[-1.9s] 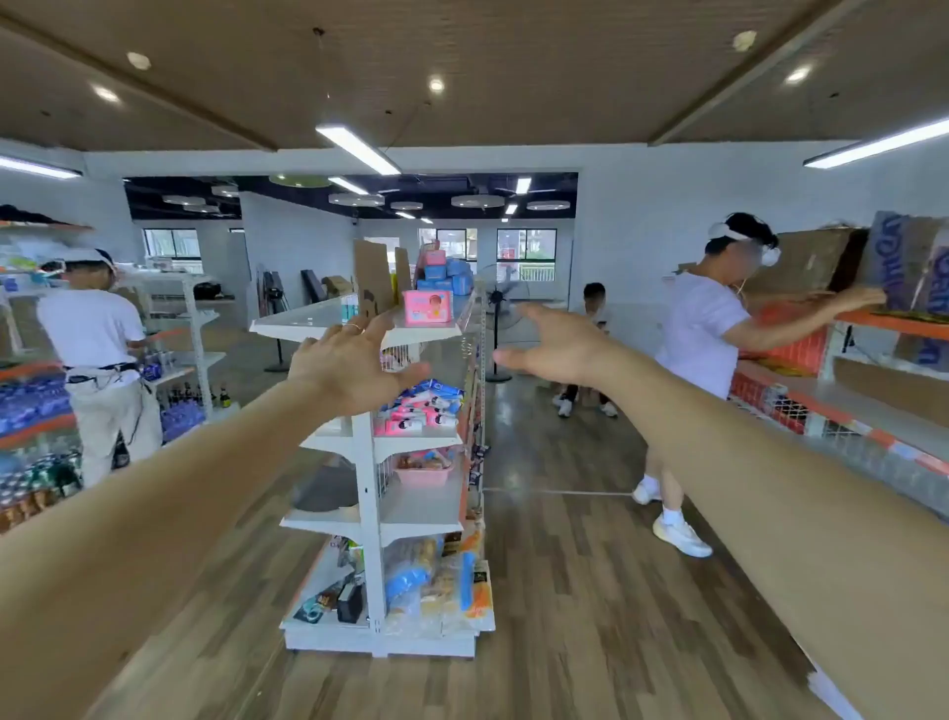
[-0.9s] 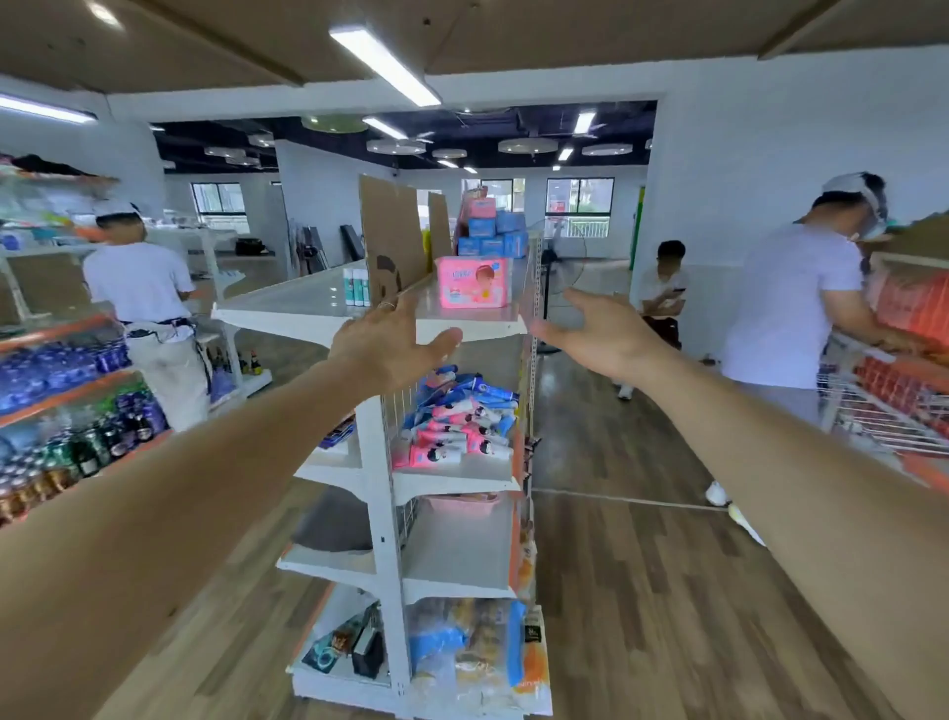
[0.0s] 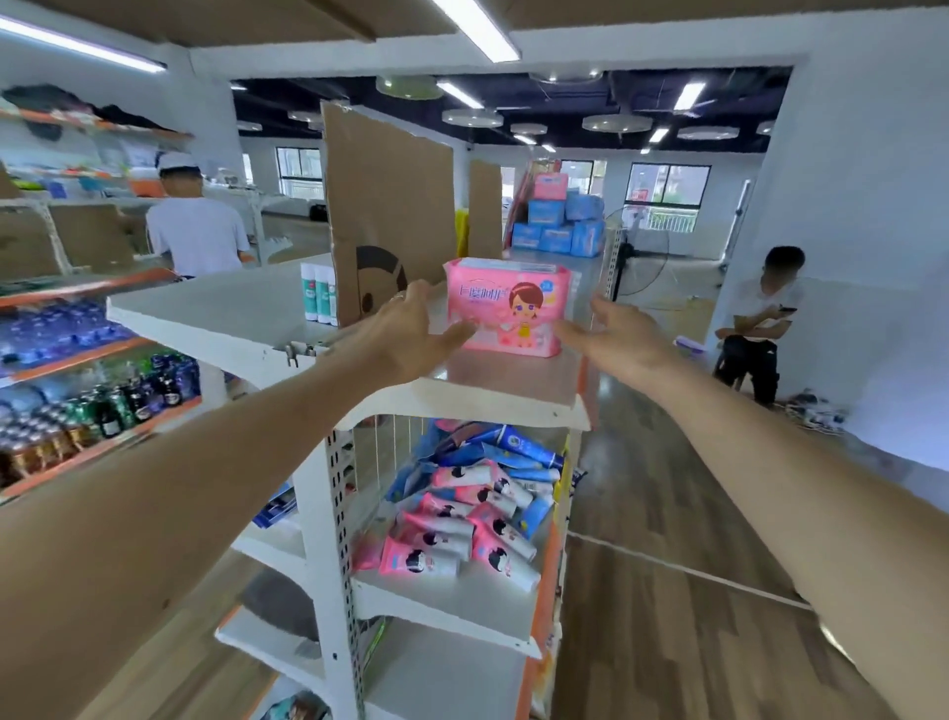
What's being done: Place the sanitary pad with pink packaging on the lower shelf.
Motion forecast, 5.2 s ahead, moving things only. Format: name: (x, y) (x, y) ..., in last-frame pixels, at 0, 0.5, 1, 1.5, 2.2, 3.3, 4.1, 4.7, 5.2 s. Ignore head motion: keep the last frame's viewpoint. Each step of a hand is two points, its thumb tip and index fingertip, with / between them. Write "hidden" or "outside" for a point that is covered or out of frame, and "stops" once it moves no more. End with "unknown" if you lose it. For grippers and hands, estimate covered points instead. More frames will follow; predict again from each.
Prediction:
pink sanitary pad pack: (506, 307) (519, 291) (706, 267) (732, 341) (646, 338) (607, 310) (596, 293) (592, 282) (573, 287)
left hand: (477, 321)/(429, 287) (490, 299)/(484, 289) (722, 244)/(657, 275) (734, 336)/(717, 348) (644, 339)/(632, 338) (604, 314)/(596, 313) (596, 297)/(588, 298) (598, 283)/(585, 286) (573, 294)/(566, 290)
right hand: (548, 317)/(587, 296) (550, 285)/(549, 287) (740, 247)/(709, 278) (746, 336)/(758, 353) (656, 332)/(650, 333) (613, 311)/(612, 310) (602, 291)/(598, 290) (595, 281)/(590, 279) (578, 289)/(572, 282)

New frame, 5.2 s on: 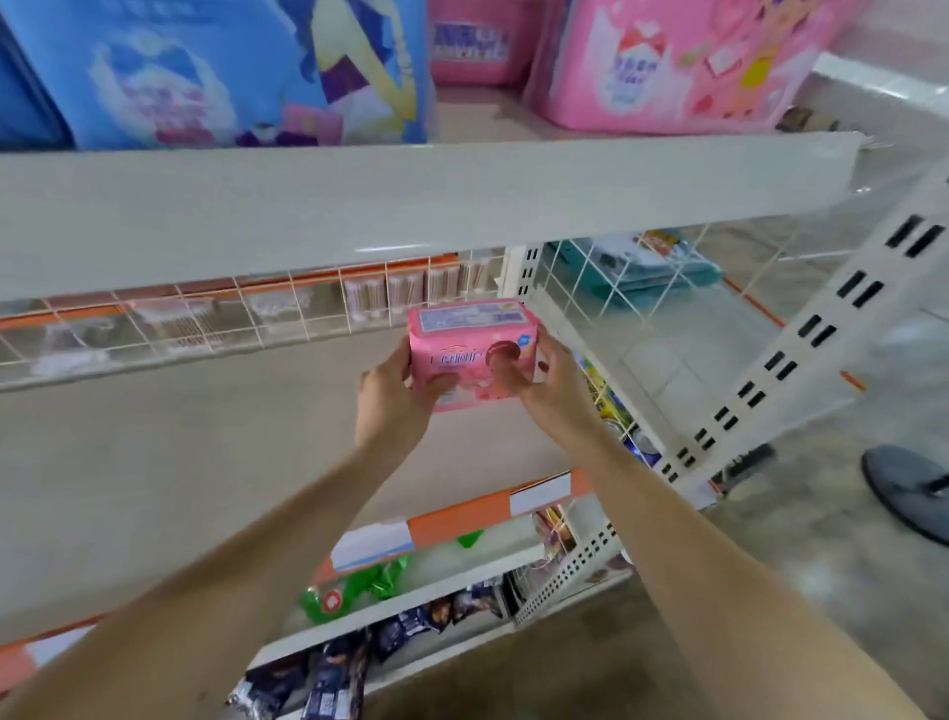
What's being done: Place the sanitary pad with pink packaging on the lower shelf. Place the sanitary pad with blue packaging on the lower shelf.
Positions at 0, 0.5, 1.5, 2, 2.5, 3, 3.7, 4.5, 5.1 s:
pink sanitary pad pack: (473, 352) (482, 327) (479, 305) stops
blue sanitary pad pack: outside outside outside outside outside outside outside hidden (299, 673)
left hand: (452, 379)/(438, 347) (469, 351)/(452, 325) (470, 341)/(434, 301) (454, 418)/(410, 344) (539, 631)/(412, 361) unknown
right hand: (495, 374)/(508, 331) (507, 345)/(509, 321) (501, 310)/(528, 274) (490, 373)/(526, 304) (610, 483)/(641, 301) unknown

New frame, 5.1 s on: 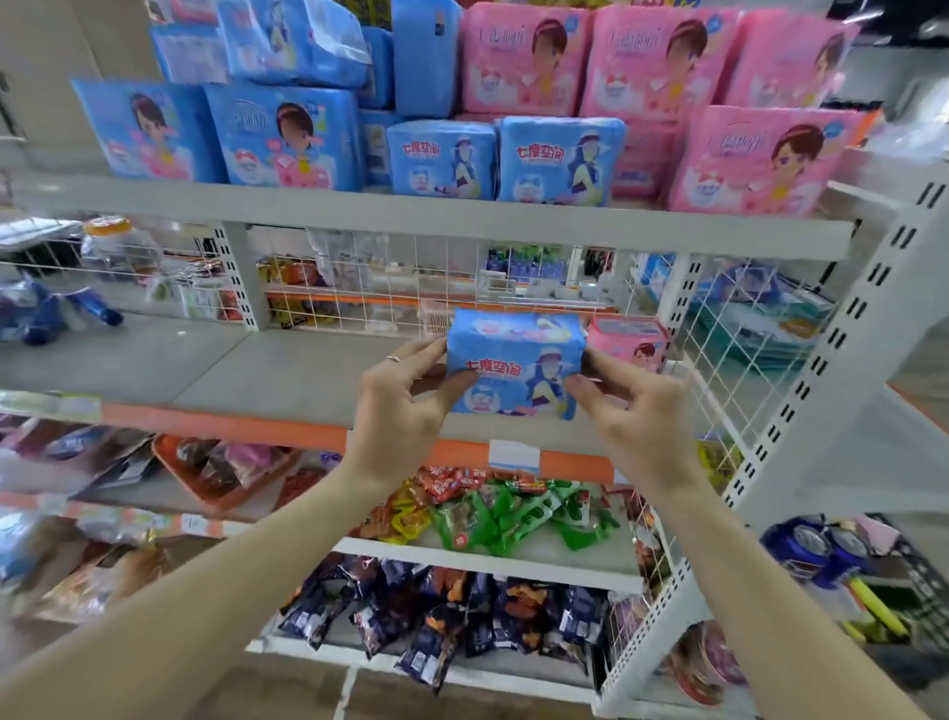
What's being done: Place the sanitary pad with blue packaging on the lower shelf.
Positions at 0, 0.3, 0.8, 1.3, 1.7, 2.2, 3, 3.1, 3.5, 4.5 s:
blue sanitary pad pack: (515, 364) (492, 377) (453, 345) (444, 340) (452, 334) stops
blue sanitary pad pack: (442, 160) (442, 160) (442, 160) (442, 160) (442, 160) (442, 160) (442, 160) (442, 160) (442, 160) (431, 111)
left hand: (469, 375)/(462, 335) (454, 384)/(449, 357) (425, 347)/(428, 331) (421, 342)/(425, 332) (430, 336)/(430, 334) (423, 332)/(415, 325) (412, 310)/(399, 268) (405, 284)/(386, 237) (401, 194)/(373, 144) (400, 174)/(379, 76)
right hand: (569, 380)/(575, 342) (539, 385)/(530, 361) (485, 356)/(484, 344) (467, 346)/(470, 342) (475, 338)/(481, 341) (469, 342)/(492, 325) (463, 320)/(485, 277) (456, 305)/(478, 252) (461, 216)/(483, 153) (473, 161)/(504, 79)

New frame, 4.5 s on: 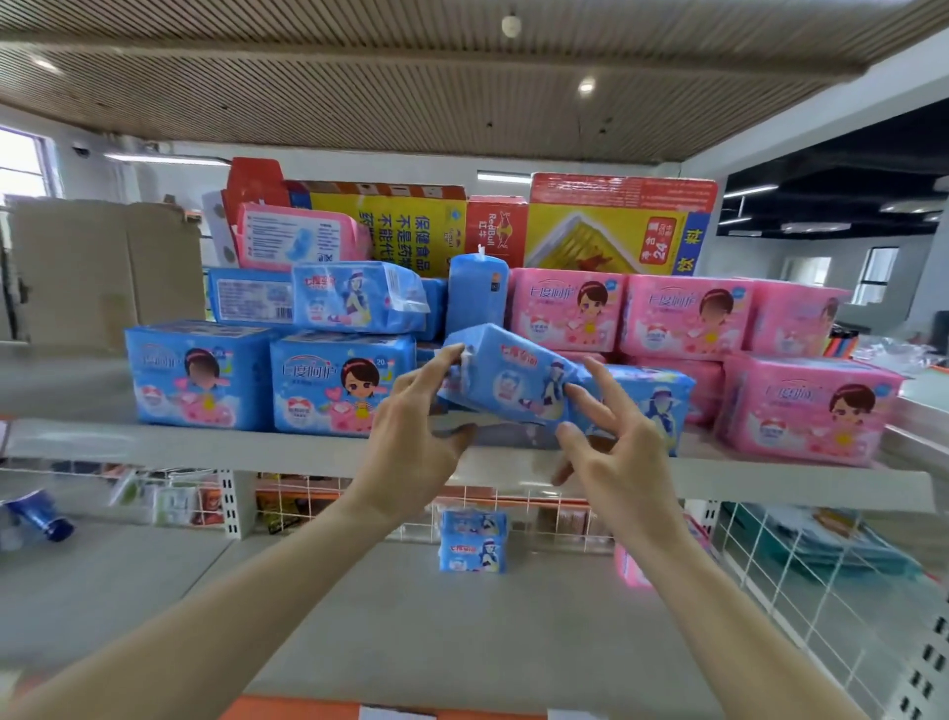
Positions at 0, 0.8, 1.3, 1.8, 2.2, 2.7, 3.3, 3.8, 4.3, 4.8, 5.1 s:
blue sanitary pad pack: (512, 376) (577, 522) (571, 657) (527, 596) (548, 589) (559, 553) (527, 542) stops
left hand: (474, 430)/(461, 345) (556, 540)/(509, 462) (547, 639)/(507, 629) (504, 596)/(489, 583) (521, 595)/(515, 577) (499, 562)/(501, 572) (441, 552)/(447, 534) (420, 558)/(423, 532) (471, 601)/(461, 546) (522, 657)/(496, 565) (584, 666)/(545, 556)
right hand: (560, 427)/(588, 353) (625, 545)/(737, 429) (620, 648)/(614, 644) (556, 597)/(562, 563) (569, 611)/(591, 572) (563, 567)/(587, 540) (541, 558)/(552, 540) (547, 556)/(573, 529) (528, 584)/(539, 543) (585, 645)/(586, 585) (615, 633)/(624, 564)

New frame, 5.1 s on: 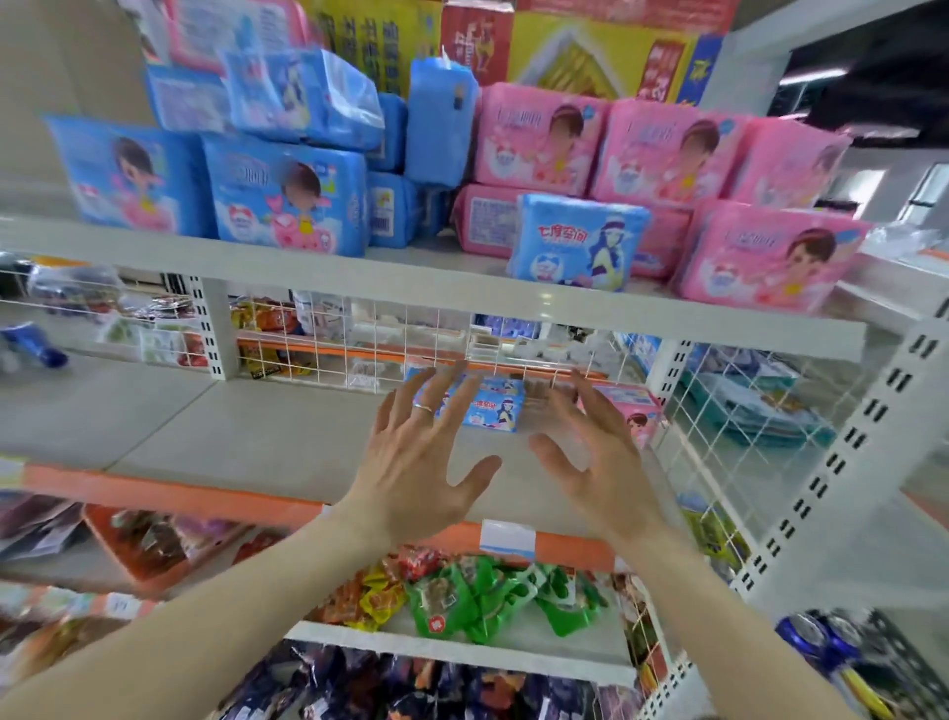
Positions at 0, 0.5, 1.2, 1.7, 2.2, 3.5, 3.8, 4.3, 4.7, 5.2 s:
blue sanitary pad pack: (577, 242) (577, 242) (617, 196) (545, 401) (502, 492) (426, 449) (430, 439) (435, 424) stops
left hand: (495, 457)/(475, 370) (549, 302)/(513, 225) (566, 222)/(542, 173) (493, 453)/(482, 390) (469, 492)/(454, 488) (394, 449)/(393, 423) (399, 436)/(398, 416) (402, 422)/(398, 404) (404, 417)/(401, 408) (401, 439)/(386, 408)
right hand: (529, 436)/(547, 381) (649, 267)/(644, 245) (655, 224)/(678, 185) (585, 473)/(622, 440) (572, 462)/(559, 466) (449, 458)/(449, 435) (443, 444)/(447, 429) (444, 425)/(451, 419) (444, 422)/(454, 420) (432, 444)/(471, 402)

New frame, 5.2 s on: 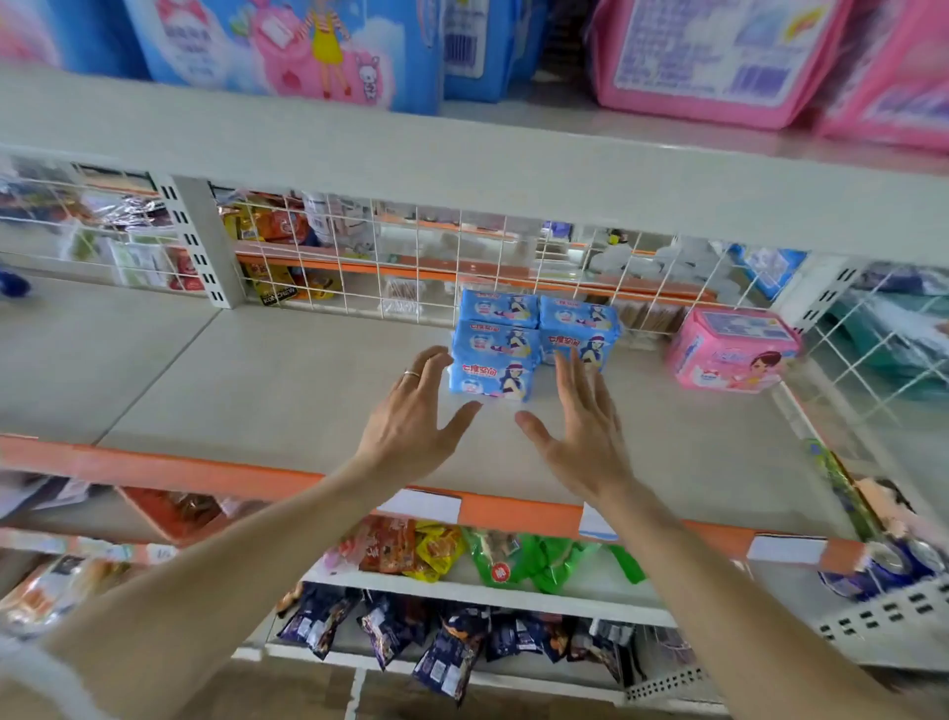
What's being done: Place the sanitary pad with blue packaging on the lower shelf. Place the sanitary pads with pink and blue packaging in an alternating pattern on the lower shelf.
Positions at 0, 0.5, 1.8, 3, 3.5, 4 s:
left hand: (476, 403)/(451, 359) (580, 429)/(543, 338) unknown
right hand: (519, 410)/(567, 348) (638, 427)/(667, 310) unknown

